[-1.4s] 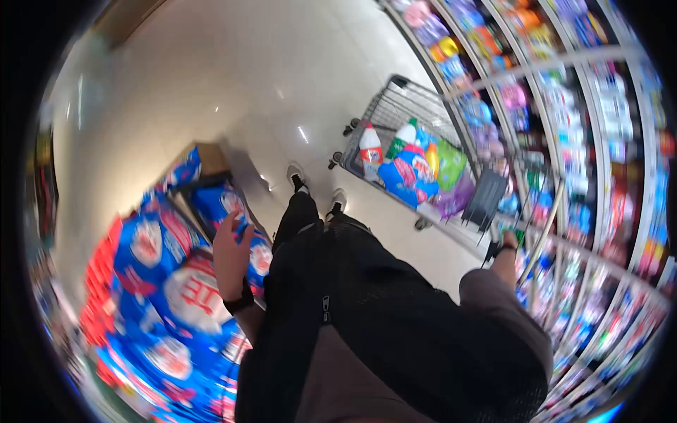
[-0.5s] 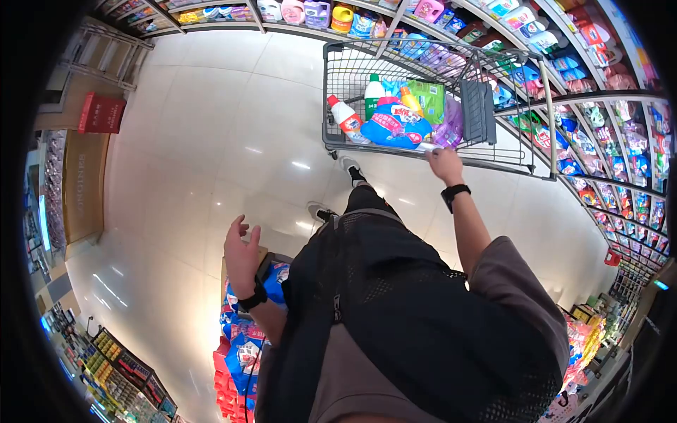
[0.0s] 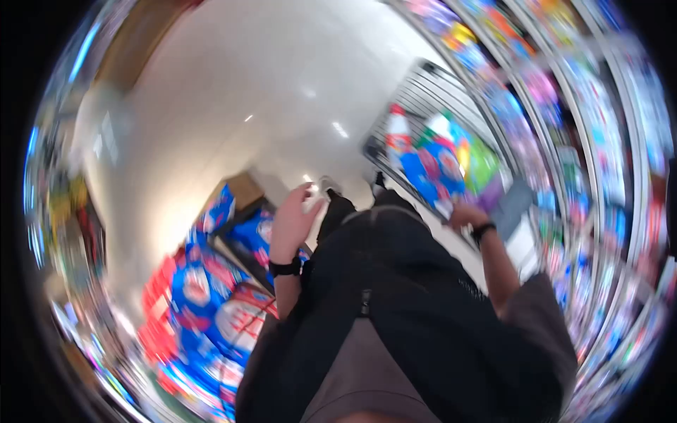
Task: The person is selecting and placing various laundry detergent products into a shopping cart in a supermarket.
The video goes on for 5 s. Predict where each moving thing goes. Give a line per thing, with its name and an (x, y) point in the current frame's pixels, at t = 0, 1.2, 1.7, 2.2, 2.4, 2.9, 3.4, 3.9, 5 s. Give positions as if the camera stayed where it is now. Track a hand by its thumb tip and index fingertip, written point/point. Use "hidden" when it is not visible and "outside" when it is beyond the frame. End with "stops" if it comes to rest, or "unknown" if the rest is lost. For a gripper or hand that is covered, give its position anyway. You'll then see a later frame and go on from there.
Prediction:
blue detergent pouch: (434, 171) (461, 179) (469, 174) (480, 166) (419, 184) (251, 302) (229, 315) (247, 289) (303, 262)
white, blue and red detergent pouch: (243, 320) (243, 320) (243, 320) (243, 320) (274, 346) (278, 334) (272, 324) (310, 276) (531, 132)
left hand: (321, 201)/(309, 184) (330, 282)/(322, 278) unknown
right hand: (442, 226)/(452, 226) (443, 187)/(442, 176) unknown

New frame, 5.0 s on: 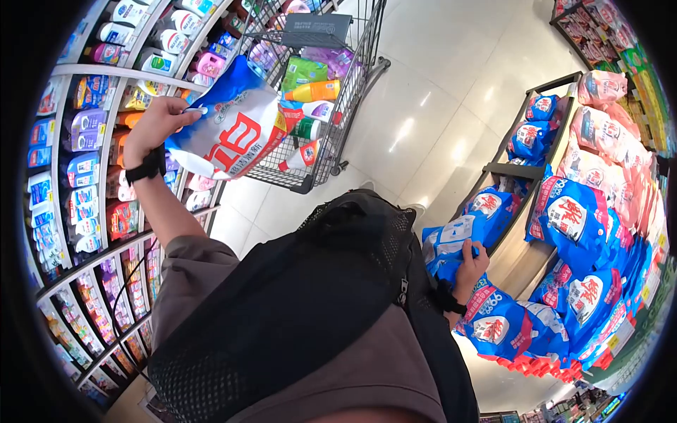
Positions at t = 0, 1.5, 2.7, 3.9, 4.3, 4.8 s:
blue detergent pouch: (449, 245) (572, 214) (630, 228) (579, 277) (580, 261) (581, 251)
blue detergent pouch: (569, 217) (569, 217) (569, 217) (616, 217) (614, 216) (588, 235)
left hand: (195, 117)/(189, 123) (550, 125)/(544, 119) (636, 225)/(634, 222) (628, 235)/(626, 232) (621, 242)/(624, 232) (605, 276)/(607, 272)
right hand: (466, 240)/(467, 246) (572, 202)/(574, 209) (627, 249)/(633, 253) (583, 289)/(582, 289) (582, 271)/(579, 271) (585, 260)/(582, 262)

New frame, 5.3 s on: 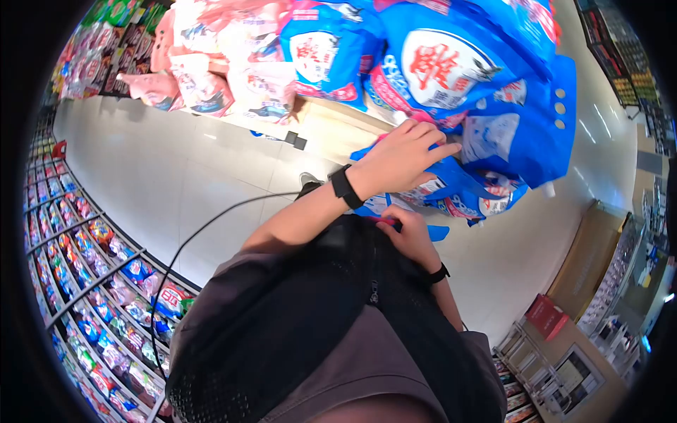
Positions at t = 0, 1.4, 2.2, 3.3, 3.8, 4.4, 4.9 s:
metal shopping cart: (300, 382) (300, 382) (326, 388) (291, 399) (269, 393) (246, 379) (209, 359)
blue detergent pouch: (391, 211) (300, 242) hidden hidden hidden hidden hidden
left hand: (428, 173)/(453, 148) (279, 304)/(276, 301) (364, 363)/(365, 371) (343, 369)/(343, 366) (327, 377)/(329, 374) (295, 375)/(296, 373) (258, 365)/(258, 363)
right hand: (378, 221)/(385, 217) (238, 233)/(222, 224) (299, 380)/(293, 382) (235, 365)/(232, 360) (227, 356)/(225, 350) (220, 333)/(218, 326) (213, 322)/(215, 317)

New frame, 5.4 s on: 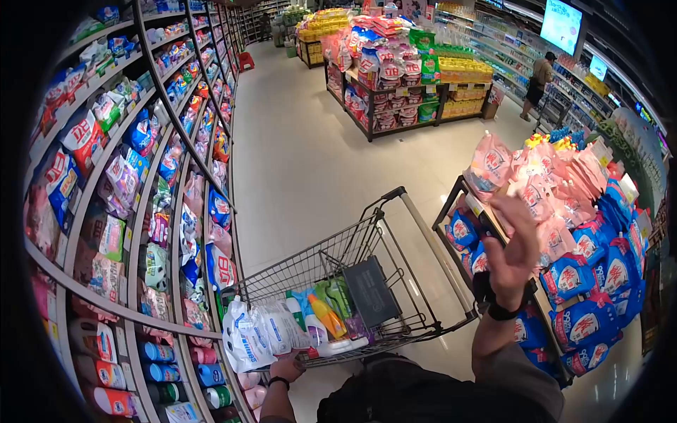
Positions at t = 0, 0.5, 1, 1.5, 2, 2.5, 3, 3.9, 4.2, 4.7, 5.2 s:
metal shopping cart: (338, 296) (326, 264) (313, 231) (313, 212) (318, 186) (309, 145) (310, 130) (299, 94) (292, 89) (283, 86) (279, 86)
left hand: (306, 369)/(300, 363) (279, 316)/(276, 307) (264, 273)/(265, 269) (258, 236)/(260, 234) (266, 199)/(265, 197) (273, 161)/(274, 157) (284, 133)/(284, 132) (294, 102)/(295, 102) (280, 98)/(277, 99) (258, 91)/(256, 93) (245, 88)/(244, 88)
right hand: (488, 249)/(503, 215) (452, 166)/(479, 57) (346, 150)/(376, 41) (262, 78)/(270, 53) (286, 148)/(289, 143) (354, 135)/(370, 129) (342, 132)/(351, 132) (300, 96)/(308, 98) (313, 84)/(314, 80) (299, 81)/(298, 80) (282, 80)/(282, 81)

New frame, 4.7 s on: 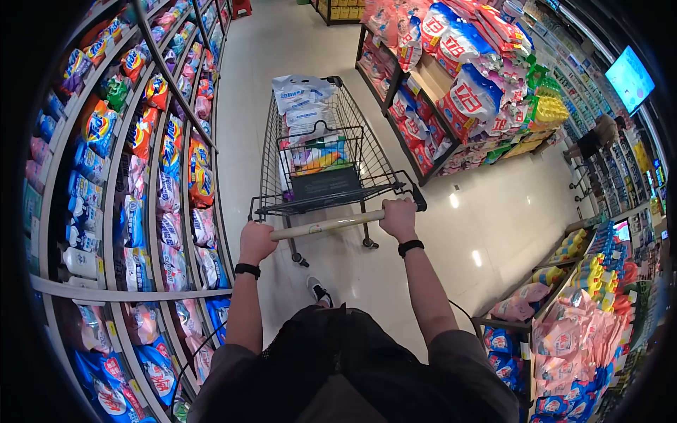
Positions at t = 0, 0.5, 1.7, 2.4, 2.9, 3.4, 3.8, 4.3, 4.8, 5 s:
metal shopping cart: (317, 153) (301, 136) (287, 83) (284, 69) (297, 69) (312, 78) (316, 60) stops
white, blue and red detergent pouch: (304, 103) (304, 103) (304, 103) (304, 103) (304, 103) (304, 103) (304, 103) (297, 60) (299, 78) (299, 81)
left hand: (275, 235)/(271, 236) (229, 193)/(227, 193) (328, 88)/(326, 90) (332, 61)/(329, 62) (350, 59)/(346, 58) (366, 51)/(360, 51) (339, 1)/outside (323, 23)/(314, 26) (308, 25)/(302, 29) (308, 26)/(300, 29)
right hand: (385, 212)/(385, 210) (336, 191)/(335, 189) (350, 88)/(343, 81) (348, 60)/(344, 55) (369, 49)/(361, 47) (378, 22)/(373, 22) (348, 11)/(343, 11) (322, 5)/(316, 5) (298, 22)/(292, 25) (300, 21)/(296, 24)

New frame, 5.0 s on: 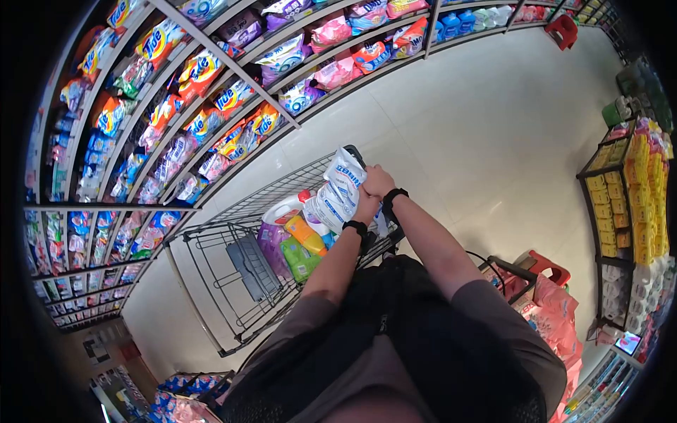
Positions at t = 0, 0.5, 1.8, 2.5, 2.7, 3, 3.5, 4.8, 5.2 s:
white, blue and red detergent pouch: (341, 190) (333, 195) (356, 247) (376, 399) (361, 400) (359, 397) (378, 398) (364, 405) (364, 405)
left hand: (380, 191)/(371, 178) (364, 220)/(368, 215) outside outside outside outside outside (336, 421)/(341, 419) (233, 354)/(234, 347)
right hand: (364, 179)/(366, 169) (337, 195)/(345, 196) outside outside outside outside outside outside (282, 376)/(285, 374)

